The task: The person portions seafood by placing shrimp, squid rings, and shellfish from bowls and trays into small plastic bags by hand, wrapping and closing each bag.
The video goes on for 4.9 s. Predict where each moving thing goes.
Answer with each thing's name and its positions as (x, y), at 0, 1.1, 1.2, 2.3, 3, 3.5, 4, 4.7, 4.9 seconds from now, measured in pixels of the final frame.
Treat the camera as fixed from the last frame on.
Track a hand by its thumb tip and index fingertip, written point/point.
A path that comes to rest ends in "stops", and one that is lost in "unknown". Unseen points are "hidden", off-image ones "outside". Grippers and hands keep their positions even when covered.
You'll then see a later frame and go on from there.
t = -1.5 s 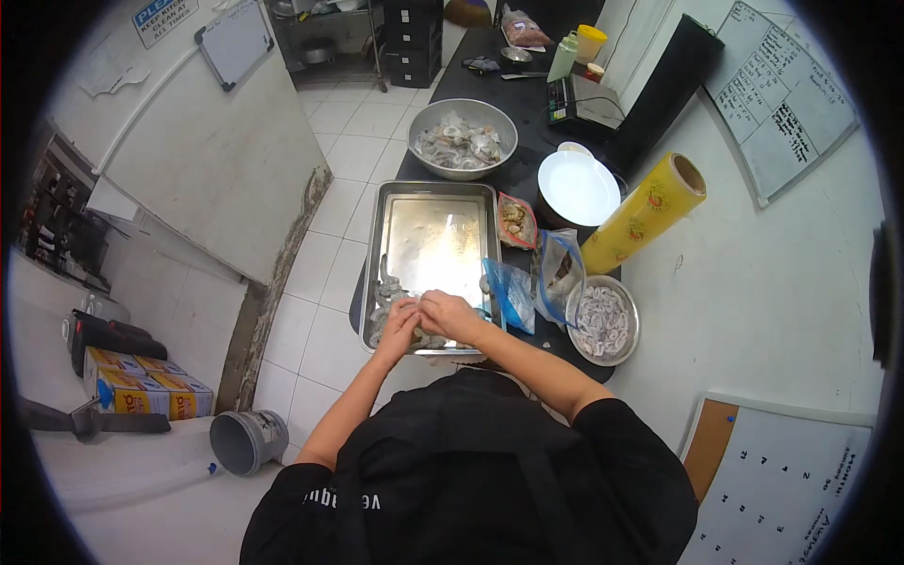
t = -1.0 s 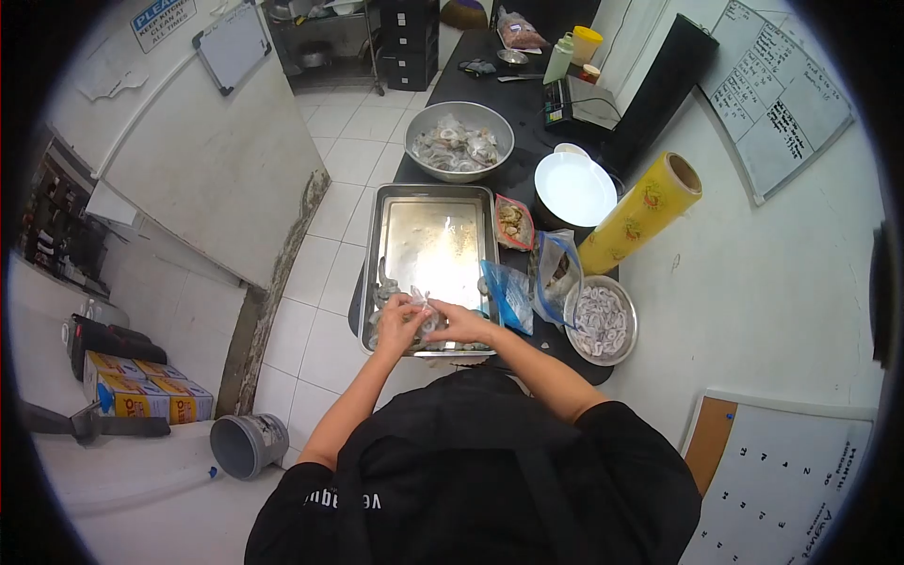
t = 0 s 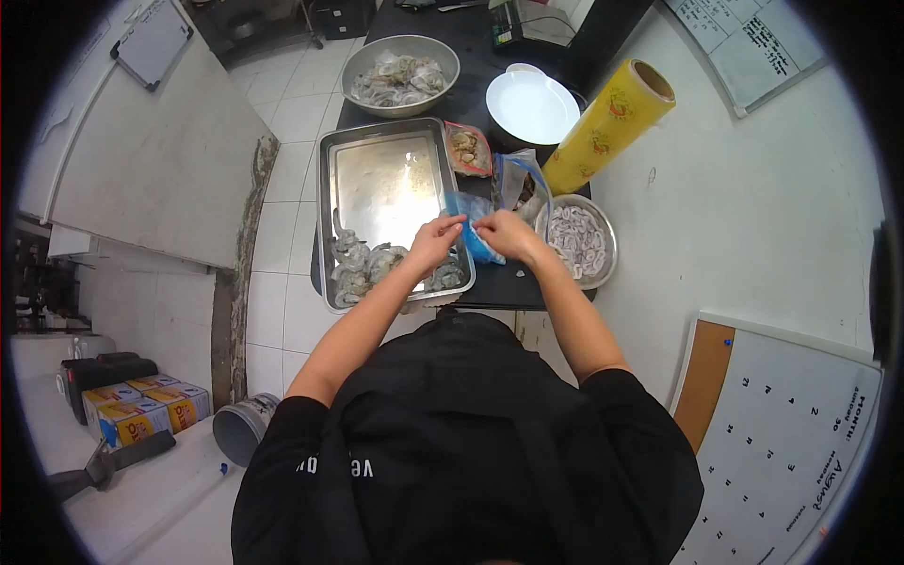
small clear plastic bag: hidden (485, 222) (497, 215) (483, 201) (475, 208) (440, 216) (421, 225) (416, 257) (414, 237)
blue pack of plastic bags: (479, 230) (479, 240) (484, 240) (453, 285) stops
left hand: (460, 228)/(465, 219) (465, 248)/(466, 225) (462, 245)/(459, 220) (381, 149)/(389, 147) (425, 251)/(426, 237) (387, 234)/(377, 212) (391, 221)/(394, 228) (411, 242)/(403, 228) (392, 247)/(379, 235)
right hand: (477, 232)/(481, 232) (483, 237)/(489, 234) (512, 213)/(511, 213) (532, 153)/(514, 150) (532, 167)/(521, 163) (457, 221)/(448, 209) (436, 229)/(448, 207) (425, 245)/(428, 227) (442, 230)/(442, 222)

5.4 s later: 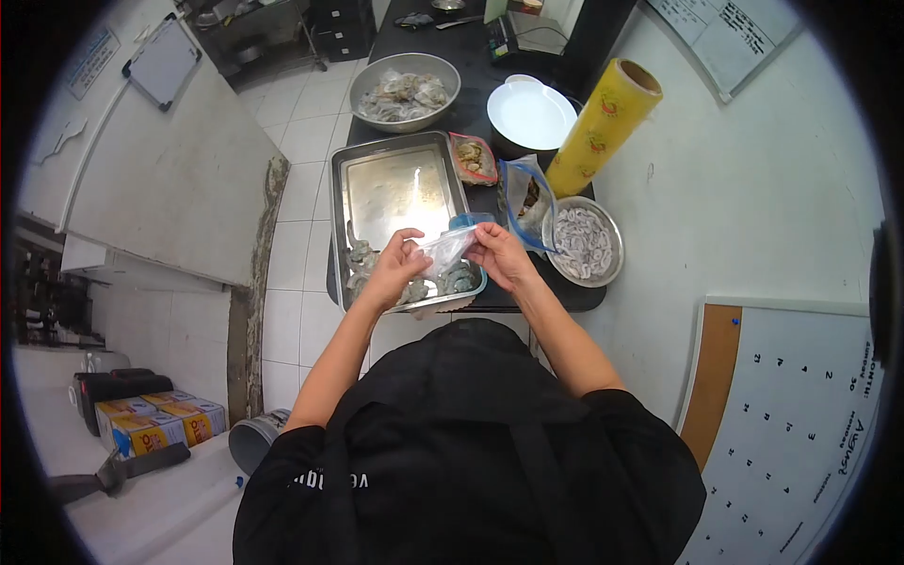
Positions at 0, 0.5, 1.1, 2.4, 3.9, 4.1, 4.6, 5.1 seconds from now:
small clear plastic bag: (446, 250) (477, 240) (500, 238) (499, 242) (498, 240) (498, 238) (466, 228) (448, 233)
left hand: (420, 249)/(420, 237) (450, 250)/(458, 248) (508, 193)/(481, 202) (505, 191)/(494, 198) (507, 203)/(498, 199) (508, 204)/(498, 192) (451, 216)/(458, 216) (424, 229)/(431, 221)
right hand: (476, 231)/(470, 229) (498, 234)/(499, 217) (521, 220)/(518, 206) (524, 199)/(523, 198) (516, 195)/(522, 190) (515, 185)/(517, 183) (512, 206)/(516, 199) (517, 198)/(519, 199)

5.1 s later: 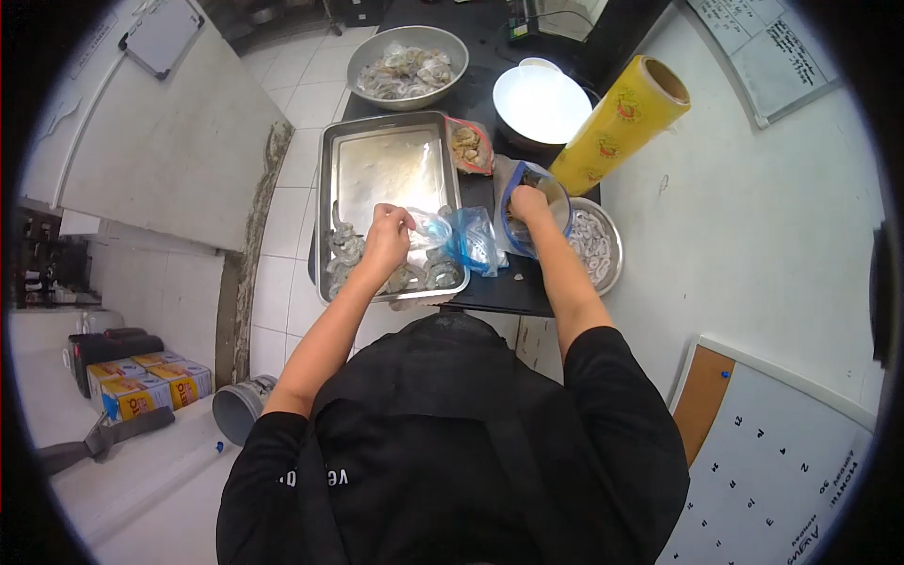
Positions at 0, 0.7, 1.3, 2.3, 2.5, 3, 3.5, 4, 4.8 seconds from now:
small clear plastic bag: (428, 230) (399, 233) (407, 261) (404, 268) (402, 266) (403, 265) (408, 266) stops
dark half-shell mussel: hidden (484, 234) (409, 262) stops
left hand: (402, 224)/(411, 216) (394, 254)/(389, 213) (400, 275)/(393, 244) (399, 280)/(386, 247) (401, 282)/(385, 249) (399, 283)/(383, 255) (405, 282)/(391, 254) stops
right hand: (514, 193)/(516, 194) (487, 235)/(489, 227) (428, 259)/(434, 251) (432, 178)/(429, 176) (456, 143)/(454, 137) (459, 133)/(460, 131) (453, 139)/(456, 137) (463, 145)/(468, 143) (458, 154)/(459, 153)

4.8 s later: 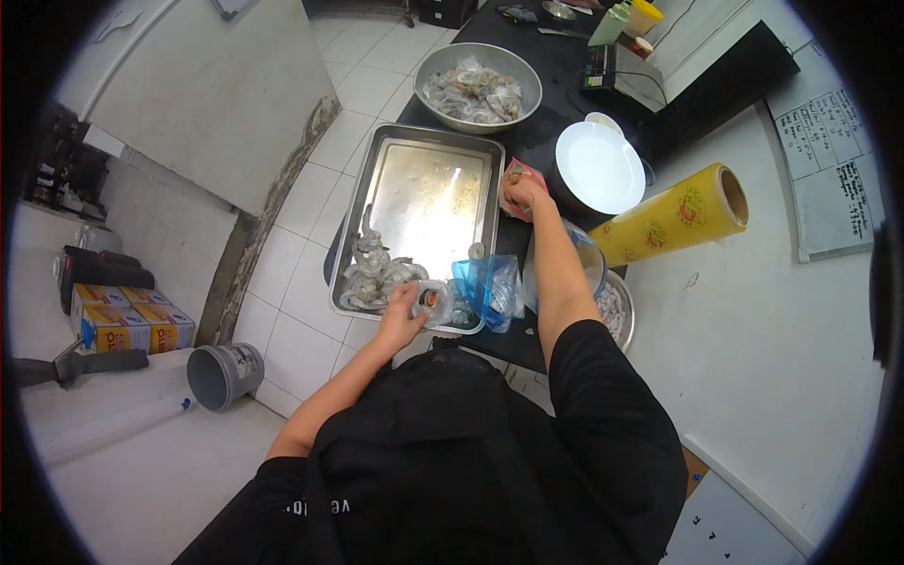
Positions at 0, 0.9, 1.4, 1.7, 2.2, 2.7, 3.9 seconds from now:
small clear plastic bag: (432, 301) (433, 300) (432, 302) (428, 300) (425, 299) (418, 299) (376, 294)
handful of pale clams: hidden hidden hidden (513, 189) (462, 267) (421, 301) (370, 295)
left hand: (425, 317)/(417, 286) (424, 314)/(416, 282) (422, 318)/(415, 286) (419, 316)/(411, 284) (421, 311)/(414, 276) (406, 312)/(406, 281) (362, 305)/(361, 279)
right hand: (506, 194)/(507, 193) (512, 204)/(515, 194) (515, 202)/(516, 195) (512, 186)/(516, 184) (462, 254)/(458, 257) (434, 294)/(431, 279) (447, 290)/(451, 280)

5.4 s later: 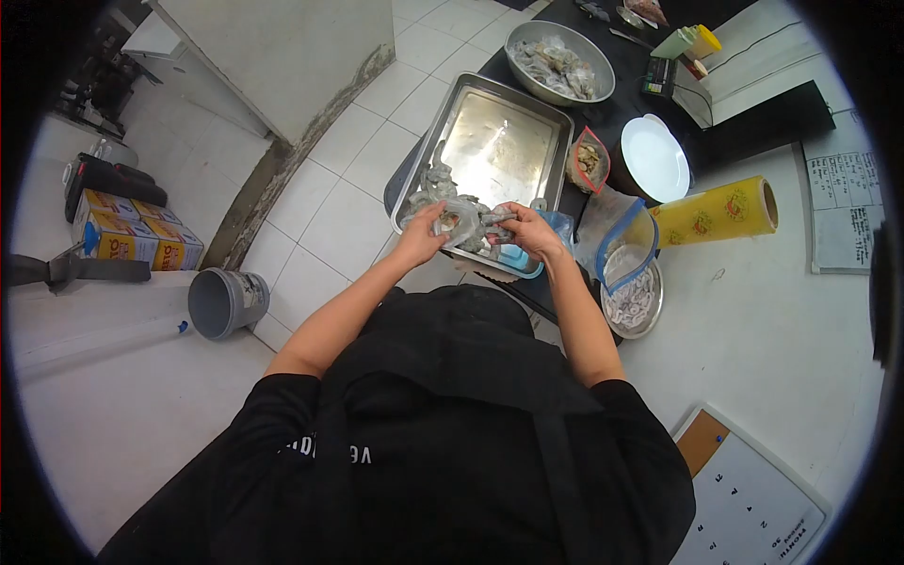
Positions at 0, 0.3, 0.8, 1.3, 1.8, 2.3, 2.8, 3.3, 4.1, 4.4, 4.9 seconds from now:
small clear plastic bag: (455, 222) (454, 227) (449, 225) (446, 235) (453, 230) (452, 224) (482, 223) (486, 230) (489, 238) stops
handful of raw grey shrimp: (494, 226) (467, 218) (449, 225) (445, 235) (453, 230) (450, 225) (475, 223) (483, 231) (486, 236) stops
single raw grey shrimp: (538, 205) (538, 205) (538, 205) (538, 205) (532, 201) (465, 216) hidden hidden hidden hidden hidden
white squid rings: hidden hidden hidden hidden hidden hidden hidden hidden hidden (640, 284) (662, 283)
left hand: (445, 238)/(444, 201) (447, 242)/(444, 202) (436, 243)/(434, 204) (433, 248)/(434, 211) (438, 244)/(439, 207) (438, 236)/(441, 199) (454, 227)/(464, 202) (474, 230)/(479, 205) (474, 240)/(480, 215) (472, 241)/(475, 217) (468, 242)/(470, 217)
right hand: (498, 222)/(491, 213) (478, 217)/(470, 206) (481, 219)/(472, 213) (467, 257)/(474, 238) (520, 209)/(524, 202) (467, 223)/(480, 221) (520, 226)/(522, 227) (646, 305)/(648, 306) (648, 282)/(650, 283) (643, 282)/(645, 284) (659, 281)/(661, 279)

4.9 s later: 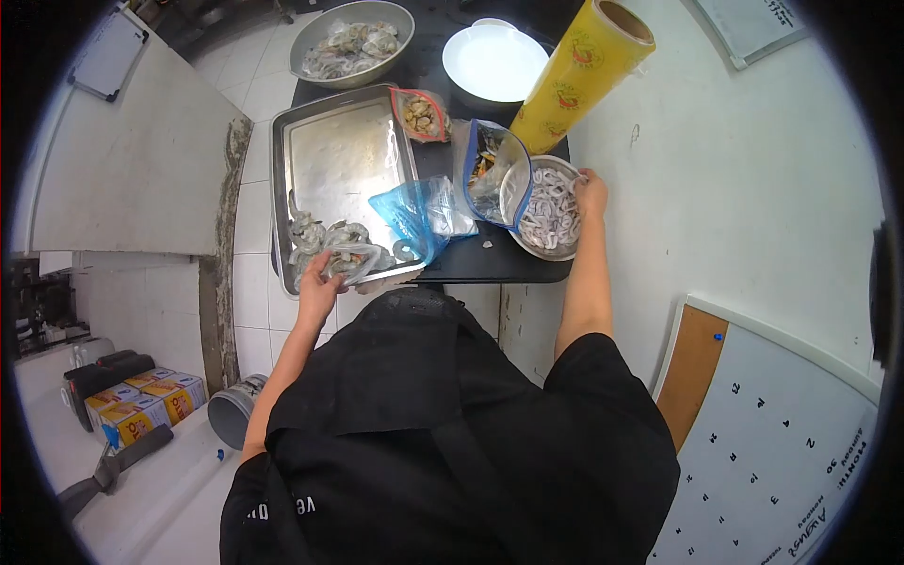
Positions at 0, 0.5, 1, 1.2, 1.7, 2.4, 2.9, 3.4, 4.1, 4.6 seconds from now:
small clear plastic bag: (353, 263) (342, 261) (328, 268) (332, 266) (309, 261) (300, 265) (278, 277) (257, 312) (244, 319) (260, 232)
white squid rings: (579, 178) (564, 171) (330, 267) (332, 269) hidden hidden hidden hidden hidden hidden
left hand: (340, 276)/(331, 251) (332, 273)/(323, 251) (323, 278)/(317, 255) (320, 281)/(313, 259) (289, 266)/(286, 257) (275, 261)/(273, 254) (254, 265)/(239, 237) (299, 317)/(288, 251) (291, 306)/(303, 287) (245, 281)/(266, 263)
right hand: (573, 179)/(576, 175) (555, 175)/(556, 173) (342, 262)/(336, 258) (346, 251)/(347, 242) (323, 244)/(332, 240) (314, 243)/(315, 232) (280, 268)/(270, 247) (204, 306)/(192, 298) (134, 227)/(168, 254) (204, 408)/(156, 382)

